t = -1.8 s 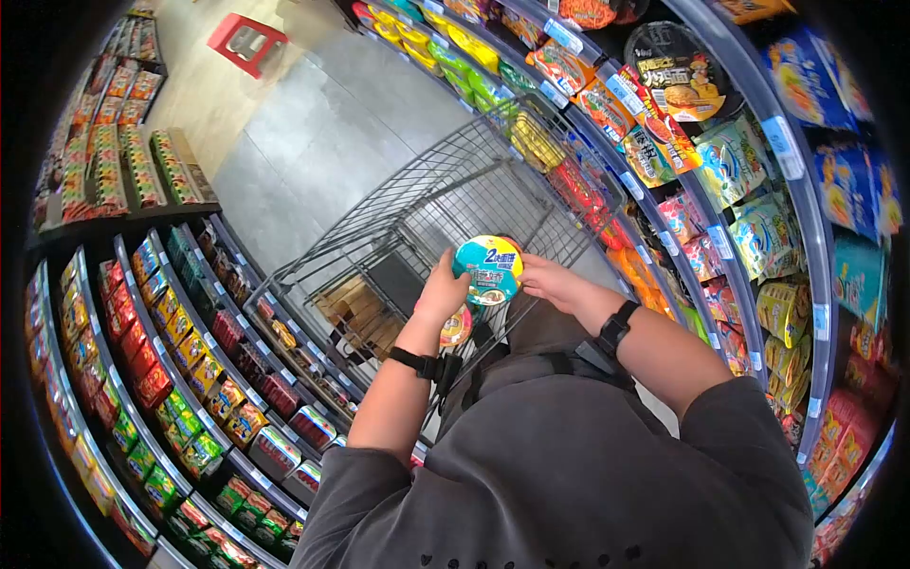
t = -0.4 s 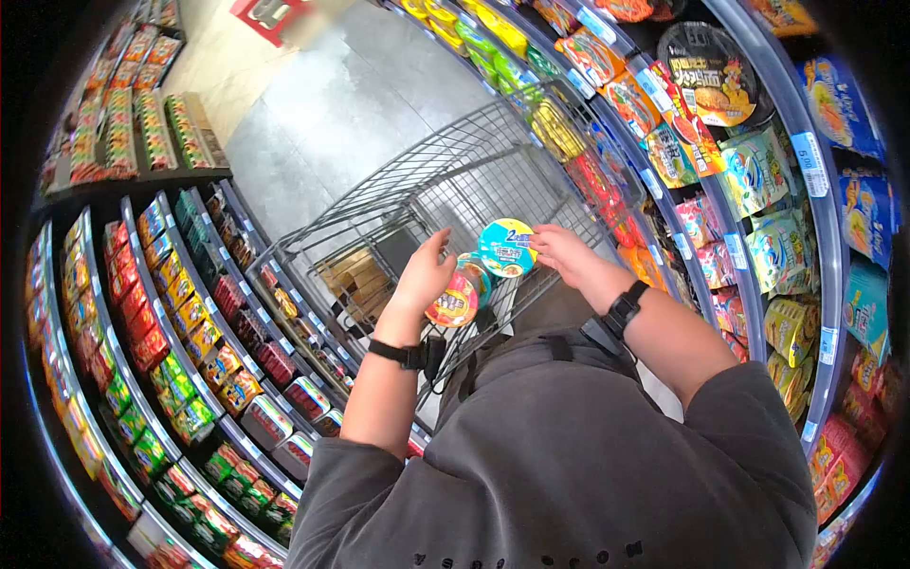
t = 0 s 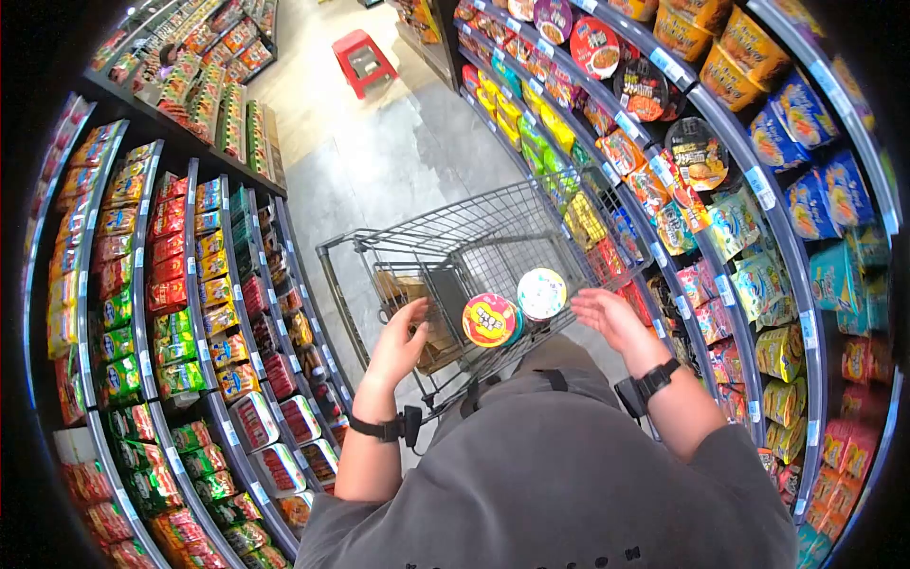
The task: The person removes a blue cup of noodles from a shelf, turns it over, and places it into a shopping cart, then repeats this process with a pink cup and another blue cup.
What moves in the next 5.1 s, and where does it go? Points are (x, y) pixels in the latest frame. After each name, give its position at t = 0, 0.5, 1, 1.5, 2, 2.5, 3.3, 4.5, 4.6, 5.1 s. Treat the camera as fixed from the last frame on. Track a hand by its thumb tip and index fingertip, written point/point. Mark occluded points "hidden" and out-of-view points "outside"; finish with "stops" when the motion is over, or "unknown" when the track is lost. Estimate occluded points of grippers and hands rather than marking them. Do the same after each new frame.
teal and yellow noodle cup: (833, 277) (833, 277) (833, 277) (833, 277) (833, 277) (833, 277) (840, 281) (748, 414) (730, 426) (637, 452)
left hand: (424, 326)/(425, 301) (455, 364)/(463, 340) (555, 383)/(569, 363) (693, 442)/(708, 423) (717, 442)/(730, 423) (785, 321)/(802, 299) (825, 284)/(840, 244) (717, 473)/(748, 428) (703, 485)/(730, 444) (608, 505)/(612, 462)
right hand: (591, 299)/(580, 292) (630, 410)/(623, 399) (674, 468)/(670, 456) (710, 521)/(711, 509) (736, 505)/(735, 492) (806, 439)/(807, 415) (835, 351)/(848, 312) (750, 461)/(763, 404) (734, 466)/(744, 418) (668, 478)/(663, 438)

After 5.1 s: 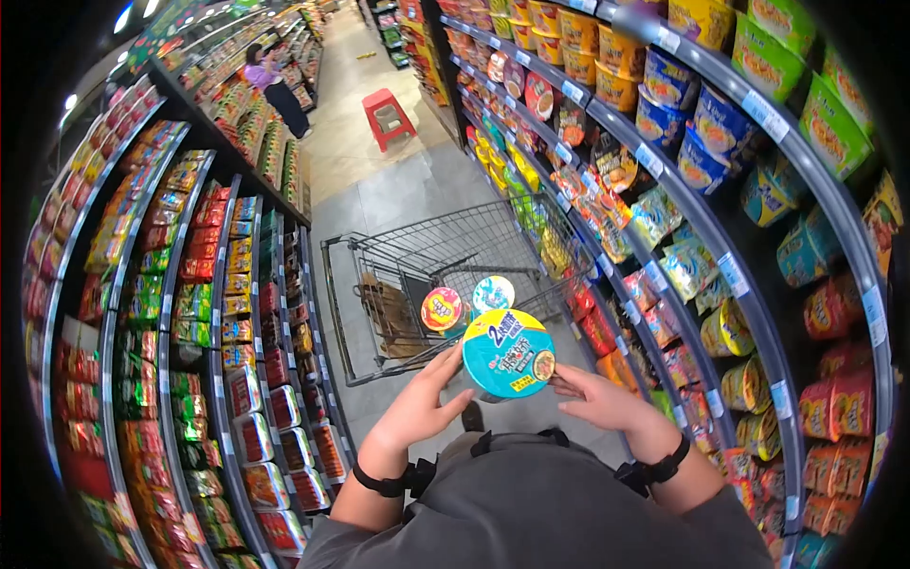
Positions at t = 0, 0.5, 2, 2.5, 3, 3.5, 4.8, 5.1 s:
teal and yellow noodle cup: (508, 356) (423, 335) (487, 281) (484, 288) stops
pink noodle cup: (442, 309) (442, 309) (442, 309) (443, 301) (434, 304) (383, 265) (730, 413) (774, 402)
left hand: (473, 397)/(469, 343) (385, 365)/(384, 321) (465, 276)/(466, 277) (430, 298)/(428, 293) (418, 307)/(415, 301) (364, 280)/(365, 249) (692, 437)/(734, 382) (739, 432)/(774, 373)
right hand: (560, 407)/(545, 358) (459, 372)/(454, 336) (503, 277)/(505, 280) (471, 301)/(464, 305) (448, 310)/(444, 315) (426, 255)/(414, 260) (710, 473)/(731, 434) (746, 473)/(777, 434)

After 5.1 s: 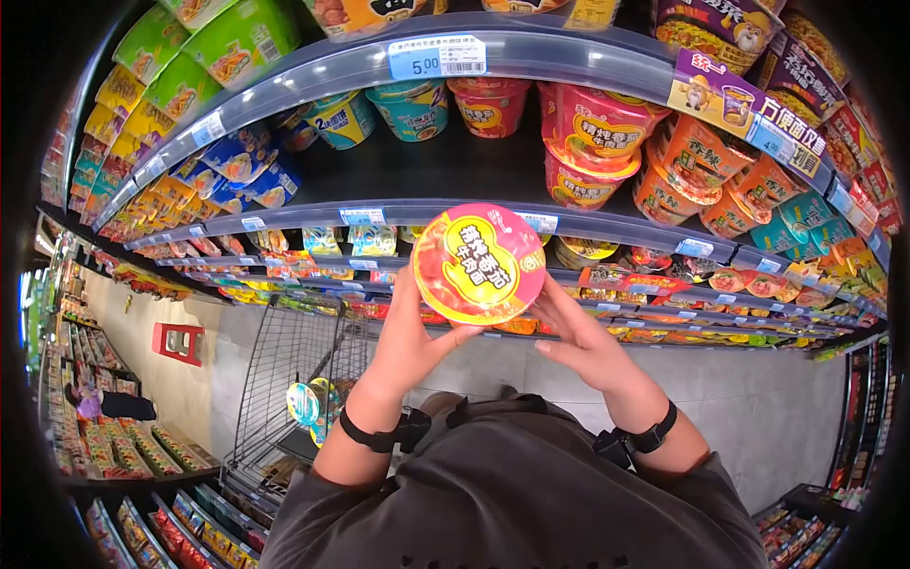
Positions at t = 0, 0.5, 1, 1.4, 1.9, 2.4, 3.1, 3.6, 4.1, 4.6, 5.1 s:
teal and yellow noodle cup: (304, 404) (304, 404) (304, 404) (304, 404) (304, 404) (304, 404) (304, 404) (304, 404) (303, 401) (300, 402) (236, 443)
pink noodle cup: (478, 266) (476, 149) (485, 159) stops
left hand: (478, 330)/(438, 254) (468, 205)/(433, 136) (473, 195)/(454, 133) (451, 203)/(422, 135) (362, 344)/(354, 315) (282, 432)/(270, 411) (246, 517)/(233, 504) (260, 472)/(249, 457) (299, 426)/(295, 416) (294, 424)/(291, 417) (233, 465)/(219, 442)
right hand: (536, 348)/(535, 271) (521, 239)/(531, 164) (529, 220)/(538, 161) (558, 246)/(548, 199) (543, 336)/(524, 323) (470, 387)/(451, 377) (303, 463)/(301, 449) (291, 414)/(297, 405) (309, 396)/(316, 384) (307, 397)/(312, 389) (247, 423)/(252, 427)

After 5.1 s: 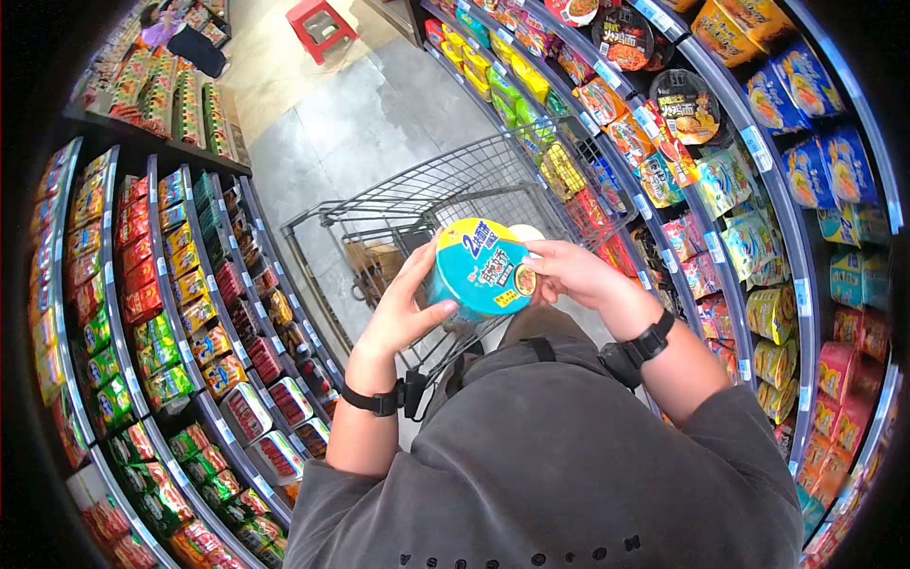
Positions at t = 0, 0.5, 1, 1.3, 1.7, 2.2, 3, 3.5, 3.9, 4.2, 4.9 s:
teal and yellow noodle cup: (482, 270) (458, 385) (598, 400) (690, 393) (765, 391) (832, 339) (835, 271) (835, 253) stops
left hand: (459, 306)/(444, 238) (426, 411)/(417, 320) (582, 419)/(589, 349) (666, 425)/(699, 354) (737, 417)/(780, 362) (805, 367)/(837, 310) (826, 271)/(839, 227) (819, 255)/(832, 221) (807, 265)/(821, 234) (773, 299)/(786, 270) (612, 432)/(616, 408)
right hand: (525, 260)/(507, 260) (546, 389)/(508, 390) (637, 431)/(625, 394) (697, 427)/(697, 399) (751, 437)/(764, 402) (808, 407)/(833, 369) (829, 320)/(843, 296) (823, 315)/(841, 290) (830, 331)/(849, 303) (820, 373)/(827, 349) (743, 418)/(740, 402)

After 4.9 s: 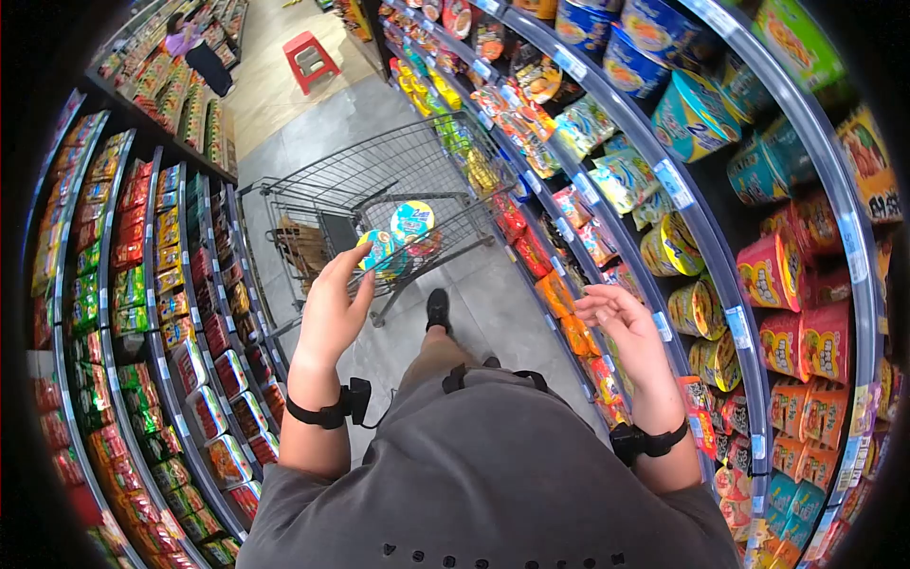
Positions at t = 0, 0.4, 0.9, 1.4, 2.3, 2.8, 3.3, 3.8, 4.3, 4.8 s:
teal and yellow noodle cup: (377, 252) (377, 252) (377, 252) (377, 252) (369, 247) (331, 222) (283, 202) (304, 201) (488, 242) (670, 348)
left hand: (372, 276)/(369, 246) (285, 280)/(281, 253) (236, 269)/(234, 250) (308, 249)/(307, 230) (352, 240)/(353, 244) (304, 215)/(309, 213) (250, 215)/(255, 175) (289, 229)/(304, 156) (457, 262)/(482, 159) (642, 390)/(686, 275)
right hand: (598, 313)/(587, 291) (459, 260)/(446, 247) (332, 227)/(328, 224) (366, 231)/(365, 234) (375, 249)/(380, 255) (348, 218)/(345, 224) (325, 183)/(313, 191) (322, 199)/(320, 195) (602, 336)/(577, 295) (659, 427)/(685, 372)

